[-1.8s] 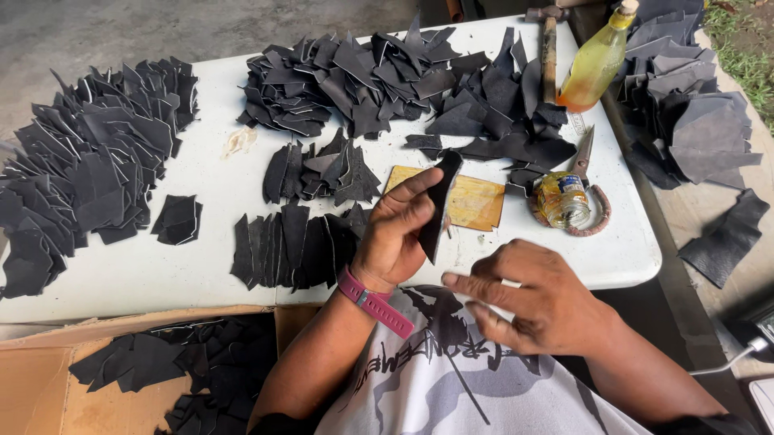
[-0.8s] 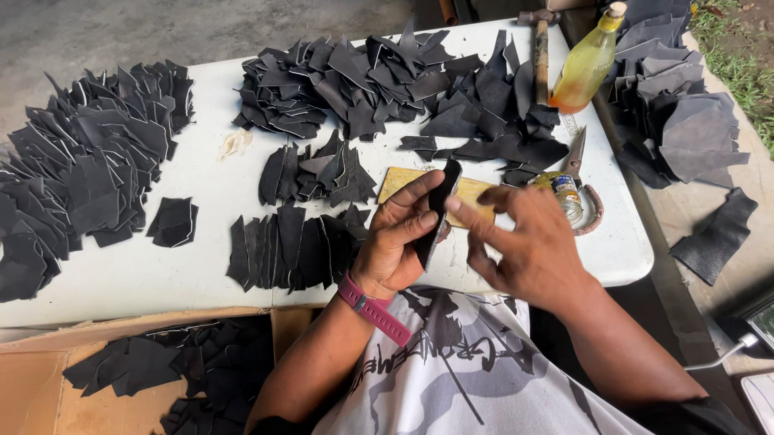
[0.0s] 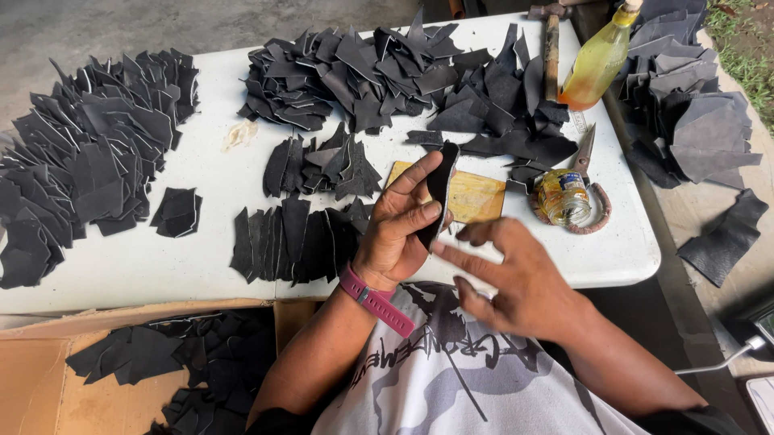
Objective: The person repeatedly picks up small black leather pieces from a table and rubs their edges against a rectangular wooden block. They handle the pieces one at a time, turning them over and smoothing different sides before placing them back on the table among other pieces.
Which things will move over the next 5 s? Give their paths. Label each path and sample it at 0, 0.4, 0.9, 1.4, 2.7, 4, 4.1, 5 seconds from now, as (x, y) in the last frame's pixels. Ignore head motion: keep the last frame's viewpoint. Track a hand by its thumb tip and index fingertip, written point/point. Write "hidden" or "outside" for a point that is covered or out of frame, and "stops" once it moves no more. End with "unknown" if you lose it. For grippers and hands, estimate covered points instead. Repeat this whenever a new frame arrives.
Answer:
rectangular black leather piece: (439, 193) (437, 208) (441, 219) (440, 213) (430, 194) (425, 208) (395, 206) (429, 217)
left hand: (435, 209)/(439, 158) (432, 219)/(439, 168) (431, 237)/(443, 187) (433, 224)/(443, 174) (437, 210)/(435, 168) (416, 217)/(421, 170) (393, 212)/(398, 169) (428, 219)/(431, 183)
right hand: (465, 286)/(439, 246) (471, 251)/(449, 212) (484, 223)/(476, 169) (481, 239)/(453, 203) (467, 268)/(456, 191) (487, 231)/(467, 188) (515, 253)/(496, 217) (577, 265)/(564, 234)

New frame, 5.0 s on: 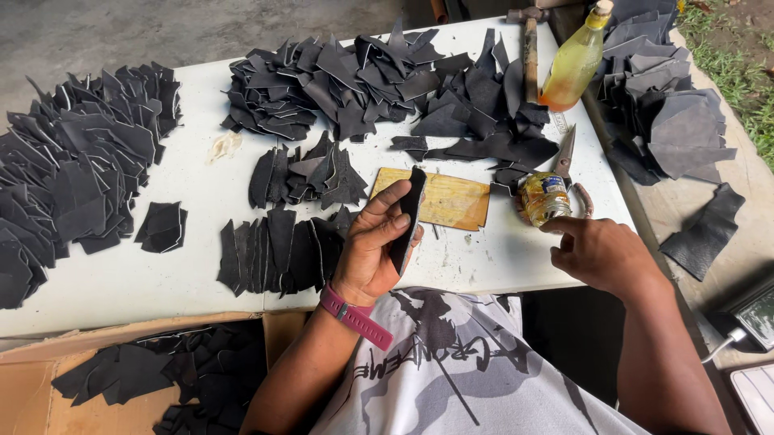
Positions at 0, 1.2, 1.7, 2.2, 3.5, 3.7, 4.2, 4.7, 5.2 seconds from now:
rectangular black leather piece: (408, 219) (416, 216) (406, 204) (416, 229) (379, 227) (351, 218) (358, 213) (370, 210) (373, 203)
left hand: (407, 220)/(408, 184) (414, 218)/(420, 177) (405, 213)/(408, 165) (410, 240)/(418, 191) (376, 222)/(373, 199) (345, 213)/(327, 183) (347, 203)/(340, 186) (359, 194)/(353, 180) (363, 186)/(361, 172)
right hand: (558, 258)/(544, 228) (459, 268)/(435, 214) (442, 294)/(402, 266) (456, 245)/(440, 189) (436, 223)/(441, 162) (442, 248)/(458, 184) (443, 228)/(453, 185) (440, 237)/(445, 192) (440, 237)/(450, 188)

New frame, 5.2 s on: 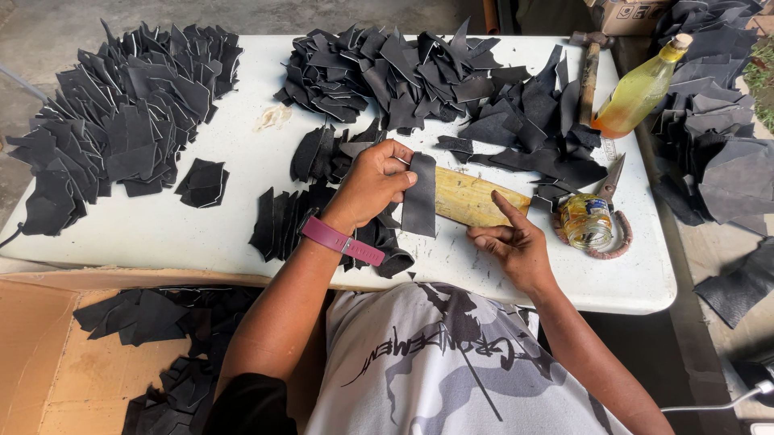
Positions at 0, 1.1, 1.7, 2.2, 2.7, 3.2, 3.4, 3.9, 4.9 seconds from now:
rectangular black leather piece: (420, 195) (391, 188) (319, 145) (277, 205) (271, 220) stops
narrow triangular black leather piece: (456, 146) (456, 146) (456, 146) (456, 146) (447, 150) (473, 175) (462, 175) (470, 194) (474, 200)
left hand: (415, 176)/(415, 162) (385, 169)/(385, 158) (308, 169)/(299, 161) (285, 217)/(295, 208) (411, 187)/(386, 153) (465, 175)/(461, 168) (462, 194)/(458, 176) (462, 215)/(469, 190) (464, 209)/(478, 177)
right hand: (479, 240)/(496, 194) (488, 228)/(491, 199) (487, 229)/(500, 189) (468, 152)/(477, 94) (463, 151)/(511, 87) (510, 238)/(538, 181) (583, 266)/(586, 233) (599, 280)/(596, 244) (589, 261)/(588, 202)

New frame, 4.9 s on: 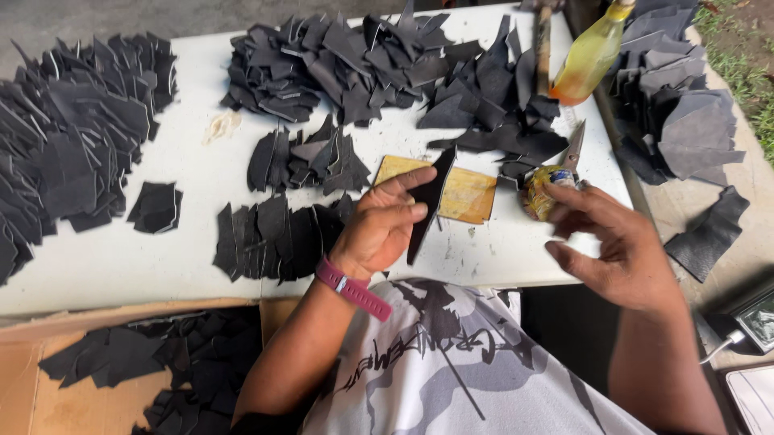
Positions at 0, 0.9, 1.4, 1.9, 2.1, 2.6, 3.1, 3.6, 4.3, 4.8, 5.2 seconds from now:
narrow triangular black leather piece: (431, 199) (444, 216) (441, 215) (443, 216) (440, 214) (438, 207) (433, 195) (436, 187) (421, 175) (434, 193) (426, 188)
left hand: (423, 210)/(433, 175) (432, 230)/(451, 180) (431, 227)/(450, 177) (431, 229)/(450, 180) (428, 226)/(445, 178) (427, 217)/(441, 178) (429, 219)/(435, 180) (432, 231)/(438, 156) (428, 222)/(417, 142) (430, 234)/(435, 161) (424, 226)/(423, 156)
right hand: (549, 250)/(543, 190) (494, 253)/(481, 189) (483, 251)/(465, 201) (489, 234)/(472, 183) (488, 255)/(459, 216) (476, 248)/(455, 201) (475, 276)/(450, 240) (473, 275)/(448, 241) (476, 278)/(455, 257) (472, 261)/(456, 218) (468, 289)/(448, 262)

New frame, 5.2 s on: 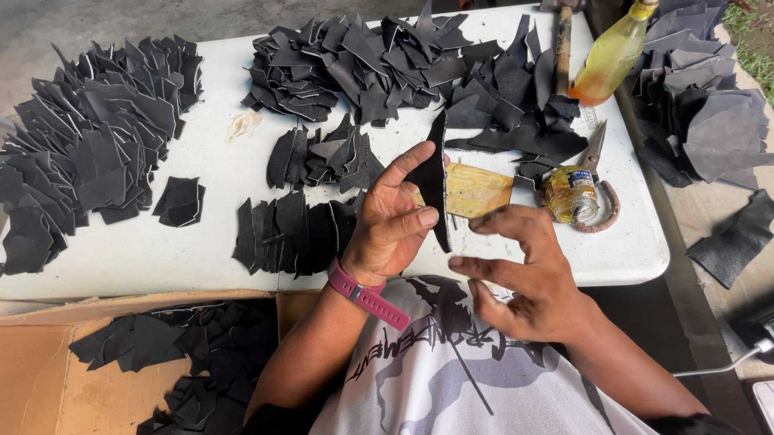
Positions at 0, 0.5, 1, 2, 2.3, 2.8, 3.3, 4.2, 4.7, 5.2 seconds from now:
narrow triangular black leather piece: (433, 179) (433, 186) (439, 205) (288, 140) (269, 144) (274, 154) (289, 154) stops
wide triangular black leather piece: hidden hidden hidden hidden hidden hidden hidden (478, 204) (449, 203) (456, 199)
left hand: (431, 217)/(430, 147) (427, 221)/(430, 150) (429, 220)/(438, 170) (298, 137)/(289, 128) (278, 124)/(269, 113) (277, 119)/(266, 113) (259, 176)/(275, 162) (458, 199)/(456, 150) (443, 196)/(447, 182) (456, 210)/(446, 163)
right hand: (475, 280)/(455, 253) (467, 270)/(450, 228) (476, 239)/(456, 208) (477, 233)/(474, 177) (473, 238)/(467, 181) (468, 238)/(462, 181) (461, 126)/(443, 68) (513, 221)/(514, 137) (584, 252)/(573, 215) (579, 256)/(569, 226)

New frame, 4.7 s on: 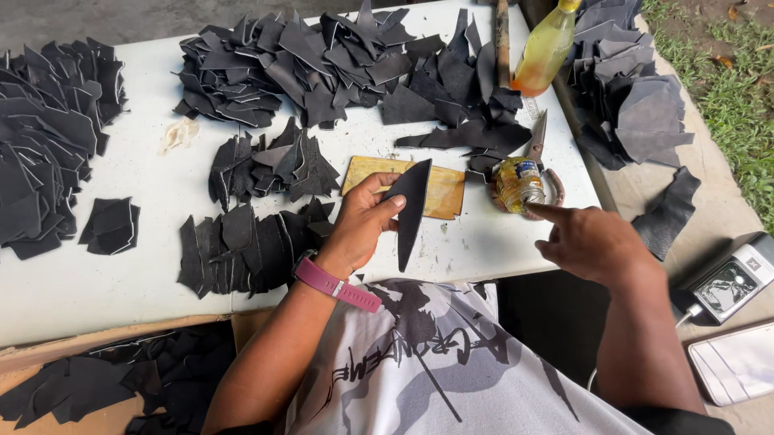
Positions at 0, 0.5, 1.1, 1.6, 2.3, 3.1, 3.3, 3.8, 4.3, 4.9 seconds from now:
wide triangular black leather piece: (410, 205) (415, 202) (420, 221) (420, 221) (416, 218) (416, 196) (404, 185) (390, 164) (387, 166) (407, 193)
left hand: (403, 199)/(406, 184) (416, 214)/(403, 166) (419, 222)/(429, 180) (419, 220)/(428, 179) (415, 218)/(424, 181) (409, 226)/(418, 168) (408, 213)/(410, 173) (411, 214)/(389, 142) (401, 222)/(381, 133) (401, 243)/(405, 163)
right hand: (543, 246)/(531, 209) (538, 250)/(528, 220) (475, 239)/(457, 180) (475, 231)/(456, 184) (473, 227)/(446, 181) (461, 243)/(429, 210) (458, 269)/(437, 226) (452, 250)/(427, 202) (454, 271)/(433, 230) (451, 247)/(420, 222)

